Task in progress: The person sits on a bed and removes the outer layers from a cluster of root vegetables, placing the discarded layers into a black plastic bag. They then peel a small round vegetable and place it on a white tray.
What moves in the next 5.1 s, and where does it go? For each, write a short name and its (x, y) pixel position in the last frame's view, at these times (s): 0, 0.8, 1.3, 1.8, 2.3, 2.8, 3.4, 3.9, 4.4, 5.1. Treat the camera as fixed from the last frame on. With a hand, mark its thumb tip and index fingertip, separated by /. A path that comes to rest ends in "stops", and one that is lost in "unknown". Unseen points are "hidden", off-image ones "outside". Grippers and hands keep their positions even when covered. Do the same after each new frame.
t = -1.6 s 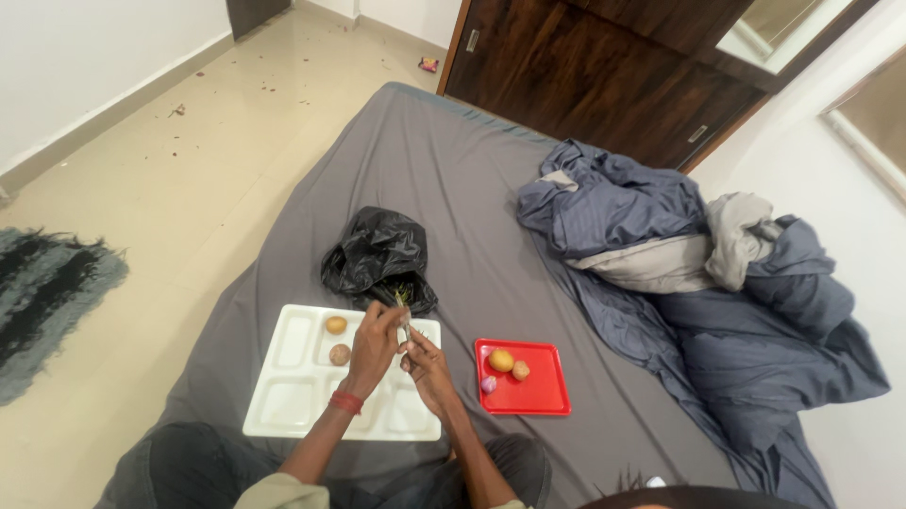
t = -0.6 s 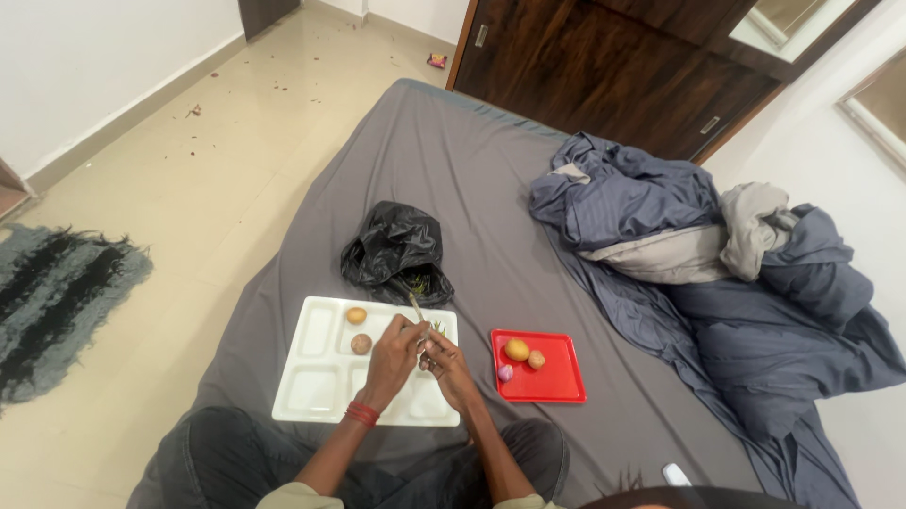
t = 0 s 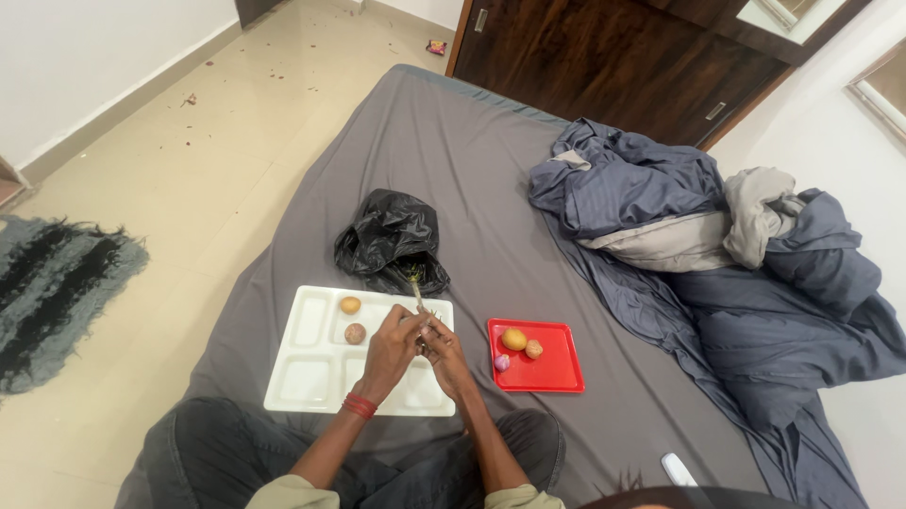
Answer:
small grey cloth: (422, 328) (408, 307) (421, 318) (412, 307) (412, 307) (412, 307) (419, 326) (417, 320) (420, 324) (410, 310)
left hand: (417, 327)/(427, 315) (399, 308)/(412, 295) (414, 315)/(421, 308) (403, 312)/(415, 298) (401, 311)/(413, 299) (402, 313)/(413, 299) (410, 331)/(423, 317) (406, 325)/(419, 313) (409, 331)/(423, 318) (401, 316)/(413, 301)

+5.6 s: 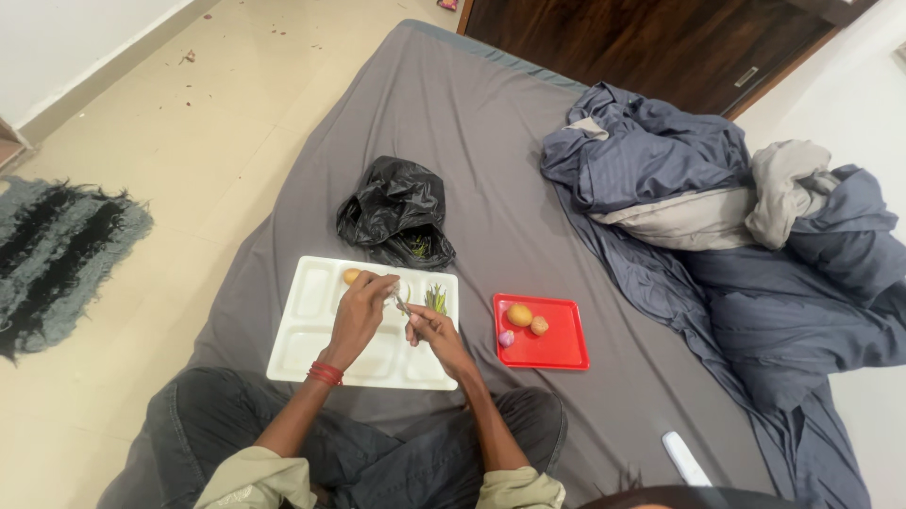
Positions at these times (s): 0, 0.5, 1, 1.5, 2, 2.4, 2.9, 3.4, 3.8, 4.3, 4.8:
small grey cloth: (391, 290) (393, 319) (388, 329) (399, 318) (391, 309) (391, 308) (390, 307) (389, 309) (391, 312) (389, 315) (409, 338)
thin green bean pod: (402, 305) (402, 325) (447, 324) (445, 310) hidden hidden hidden hidden hidden hidden hidden
thin green bean pod: hidden hidden hidden hidden hidden hidden hidden hidden (420, 250) (423, 266) (422, 301)
left hand: (385, 289)/(394, 278) (394, 313)/(400, 305) (390, 327)/(390, 312) (401, 320)/(403, 315) (395, 303)/(396, 303) (395, 301)/(396, 299) (395, 301)/(396, 300) (395, 302)/(396, 299) (396, 304)/(398, 301) (395, 308)/(398, 308) (401, 317)/(411, 316)
right hand: (412, 317)/(400, 307) (410, 333)/(402, 327) (447, 320)/(449, 316) (453, 306)/(452, 297) (436, 257)/(429, 246) (428, 261)/(429, 258) (420, 253)/(419, 251) (420, 256)/(416, 250) (424, 247)/(425, 240) (437, 272)/(438, 269) (437, 312)/(436, 310)

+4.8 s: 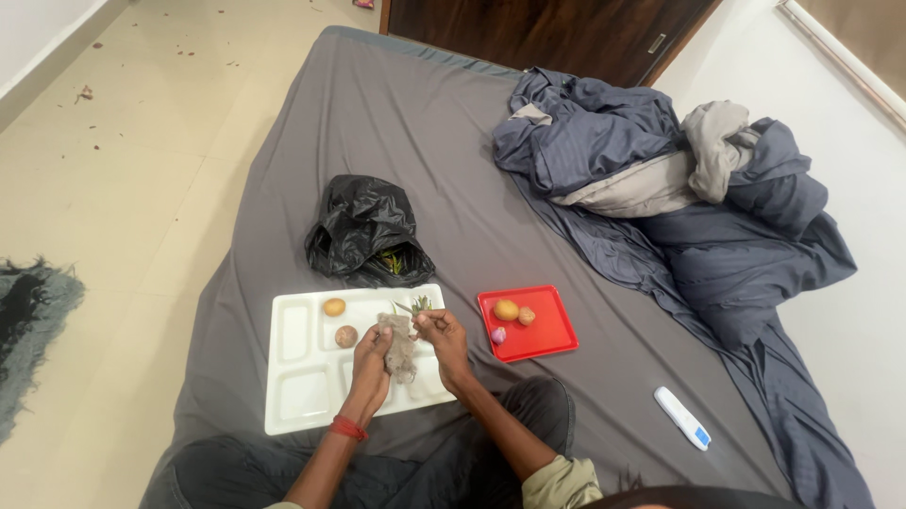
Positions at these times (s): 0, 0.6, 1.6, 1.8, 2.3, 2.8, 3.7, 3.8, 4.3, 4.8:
small grey cloth: (398, 348) (408, 348) (406, 343) (405, 336) (411, 332) (408, 327) (408, 331) (408, 332) (400, 325) (396, 323)
left hand: (386, 329)/(396, 325) (393, 335)/(404, 324) (401, 332)/(406, 323) (400, 324)/(409, 321) (409, 327)/(412, 319) (408, 325)/(412, 322) (405, 328)/(411, 322) (404, 329)/(411, 323) (397, 318)/(405, 313) (390, 316)/(400, 312)
right hand: (422, 317)/(420, 315) (423, 327)/(424, 322) (416, 327)/(414, 322) (415, 331)/(413, 327) (418, 330)/(416, 322) (418, 331)/(416, 322) (417, 328)/(412, 319) (415, 331)/(411, 322) (408, 327)/(404, 321) (407, 331)/(402, 322)

